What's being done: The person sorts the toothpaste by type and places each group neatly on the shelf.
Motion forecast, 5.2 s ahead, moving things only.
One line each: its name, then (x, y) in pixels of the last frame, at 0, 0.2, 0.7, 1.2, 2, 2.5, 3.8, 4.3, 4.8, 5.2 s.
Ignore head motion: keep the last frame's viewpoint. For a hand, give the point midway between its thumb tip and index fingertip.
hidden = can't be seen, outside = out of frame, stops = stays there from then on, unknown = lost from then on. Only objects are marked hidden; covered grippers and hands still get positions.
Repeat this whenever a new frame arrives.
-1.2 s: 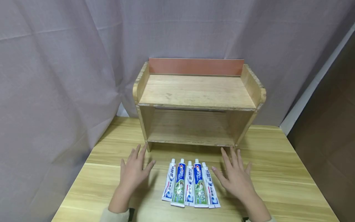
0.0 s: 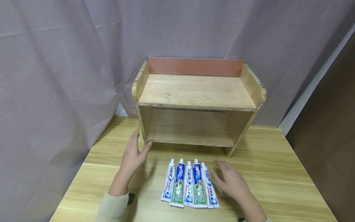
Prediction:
white toothpaste tube with blue lettering: (209, 186) (209, 186) (209, 186) (209, 186) (209, 186) (210, 186) (212, 172) (213, 168) (214, 162) (215, 158)
left hand: (151, 134) (154, 131) (153, 126) (151, 124) stops
right hand: (217, 165) (217, 170) (214, 182) (212, 182) (212, 182) (213, 181) (216, 167) (216, 163) (217, 158) (219, 154)

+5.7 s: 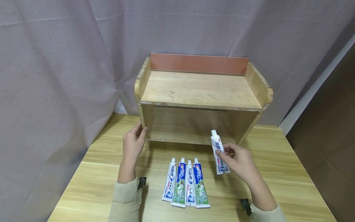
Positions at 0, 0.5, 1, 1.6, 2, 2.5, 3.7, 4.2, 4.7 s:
white toothpaste tube with blue lettering: (220, 153) (221, 150) (223, 145) (223, 139) (225, 135) (228, 129) (234, 108) (234, 101) (233, 90)
right hand: (224, 150) (225, 147) (227, 142) (228, 137) (230, 133) (233, 127) (240, 106) (239, 98) (240, 86)

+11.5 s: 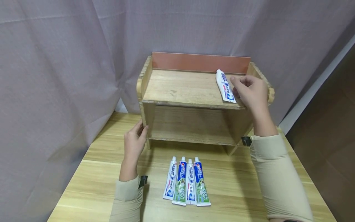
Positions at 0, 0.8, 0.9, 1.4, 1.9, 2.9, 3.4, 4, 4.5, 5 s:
right hand: (238, 82) (246, 95) (248, 97) (250, 106) (244, 113) (235, 119) (230, 124) (225, 130) (222, 133) (222, 134)

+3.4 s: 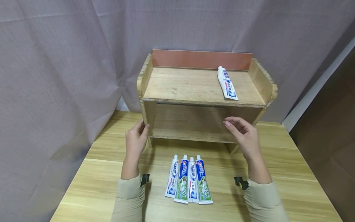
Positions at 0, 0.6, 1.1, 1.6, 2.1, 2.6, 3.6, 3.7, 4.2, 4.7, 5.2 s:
right hand: (231, 122) (227, 128) (223, 131) (224, 132) (223, 134) (221, 138) (214, 148) (214, 149) (213, 151) (212, 154) (212, 156)

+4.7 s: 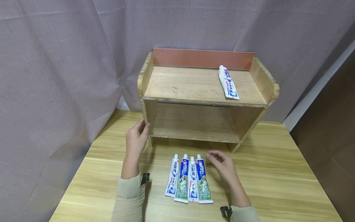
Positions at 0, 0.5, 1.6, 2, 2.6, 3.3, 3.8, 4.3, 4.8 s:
right hand: (213, 154) (212, 156) (208, 164) (207, 167) (207, 172) stops

